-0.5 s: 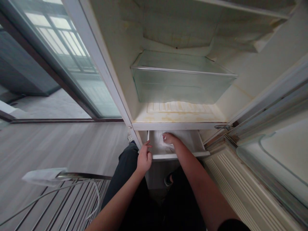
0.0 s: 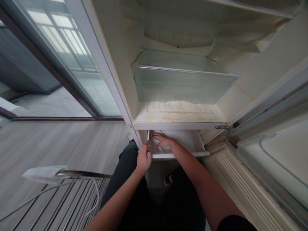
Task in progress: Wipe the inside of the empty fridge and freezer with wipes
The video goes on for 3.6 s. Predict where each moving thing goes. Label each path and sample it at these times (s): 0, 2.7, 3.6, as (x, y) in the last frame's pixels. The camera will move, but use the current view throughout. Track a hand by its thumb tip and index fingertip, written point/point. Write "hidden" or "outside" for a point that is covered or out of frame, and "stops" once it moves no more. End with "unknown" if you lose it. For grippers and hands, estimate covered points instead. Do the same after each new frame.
right hand: (157, 148)/(151, 138) (164, 155)/(160, 158) (160, 149)/(156, 142)

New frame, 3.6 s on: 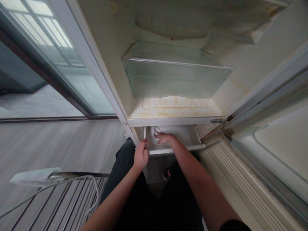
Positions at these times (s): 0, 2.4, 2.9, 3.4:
white wipe: (157, 133) (148, 144) (161, 145) (185, 143)
left hand: (146, 149)/(149, 145) (146, 149)/(146, 139) stops
right hand: (157, 145)/(153, 138) (147, 144)/(145, 146) (166, 149)/(167, 150) (189, 143)/(190, 143)

